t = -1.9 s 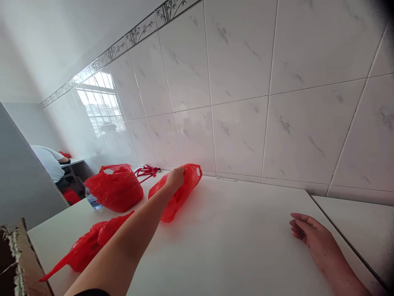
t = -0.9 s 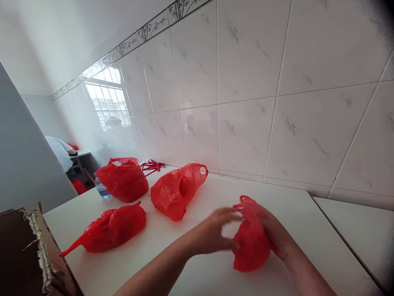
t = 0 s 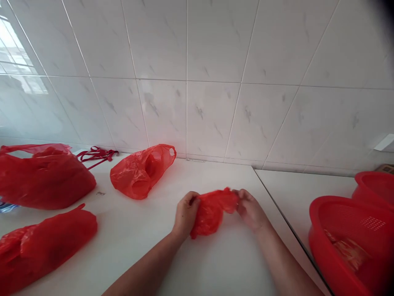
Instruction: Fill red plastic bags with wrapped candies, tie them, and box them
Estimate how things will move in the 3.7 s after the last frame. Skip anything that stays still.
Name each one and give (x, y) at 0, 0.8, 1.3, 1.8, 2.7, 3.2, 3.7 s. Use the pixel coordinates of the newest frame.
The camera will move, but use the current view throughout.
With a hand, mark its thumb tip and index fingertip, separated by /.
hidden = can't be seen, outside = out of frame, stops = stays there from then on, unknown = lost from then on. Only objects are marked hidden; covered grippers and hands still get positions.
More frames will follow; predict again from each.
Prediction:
red plastic bag: (211, 211) (211, 200) (212, 204) (223, 198) (219, 212) (218, 234) (217, 222)
left hand: (198, 200)/(201, 203) (208, 208)/(200, 195) (185, 195)/(187, 197) (184, 193)/(183, 186) (190, 229)/(208, 206) (210, 225)/(221, 209) (193, 218)/(201, 204)
right hand: (235, 199)/(240, 200) (214, 204)/(208, 198) (245, 188)/(244, 189) (251, 185)/(254, 189) (231, 217)/(226, 218) unknown

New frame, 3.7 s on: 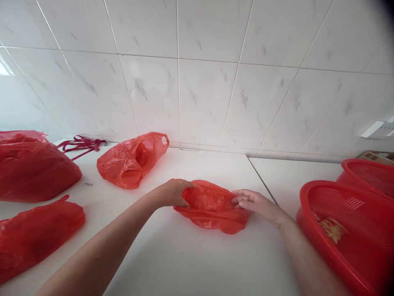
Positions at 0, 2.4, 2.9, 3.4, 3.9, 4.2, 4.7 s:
red plastic bag: (211, 207) (227, 204) (227, 204) (221, 209) (221, 207) (224, 206) (221, 181)
handful of wrapped candies with a tan packet: (331, 228) hidden (326, 232) (271, 217) (224, 205) (224, 205) hidden

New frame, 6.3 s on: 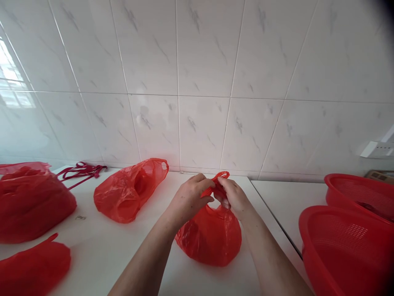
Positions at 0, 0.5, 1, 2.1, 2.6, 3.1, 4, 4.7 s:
red plastic bag: (209, 233) (209, 230) (210, 230) (215, 221) (213, 219) (212, 217) (211, 220) (170, 233)
left hand: (209, 197)/(216, 194) (200, 186)/(202, 190) (203, 190)/(202, 195) unknown
right hand: (218, 177)/(216, 192) (217, 187)/(207, 190) (218, 189)/(210, 184) (225, 222)/(216, 202) unknown

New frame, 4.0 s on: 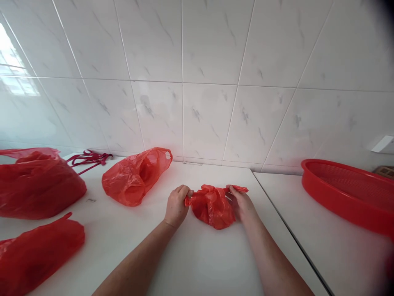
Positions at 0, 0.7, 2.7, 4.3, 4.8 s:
red plastic bag: (213, 206) (173, 216) (73, 259) stops
red plastic bag: hidden hidden (160, 160) (215, 212) (219, 200)
left hand: (190, 192)/(191, 198) (164, 208)/(175, 200) (159, 160)/(159, 157) (201, 190)/(196, 187) (192, 192)/(191, 202)
right hand: (232, 186)/(229, 187) (241, 189)/(238, 185) (236, 185)/(233, 182) (228, 203)/(223, 193) (255, 192)/(240, 194)

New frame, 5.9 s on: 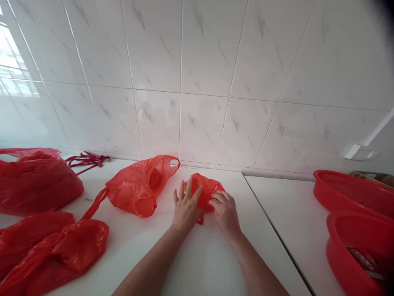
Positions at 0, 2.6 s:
red plastic bag: (204, 192) (214, 220)
right hand: (218, 205)/(209, 209) (239, 215)/(227, 212)

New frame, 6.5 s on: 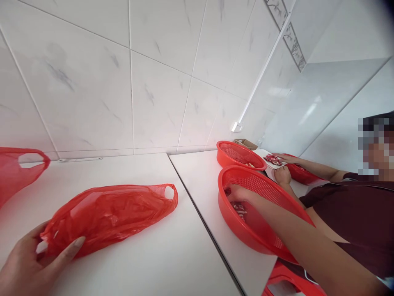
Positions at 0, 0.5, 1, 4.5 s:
red plastic bag: hidden hidden (125, 218) (104, 219)
handful of red wrapped candies: hidden hidden (161, 206) (91, 222)

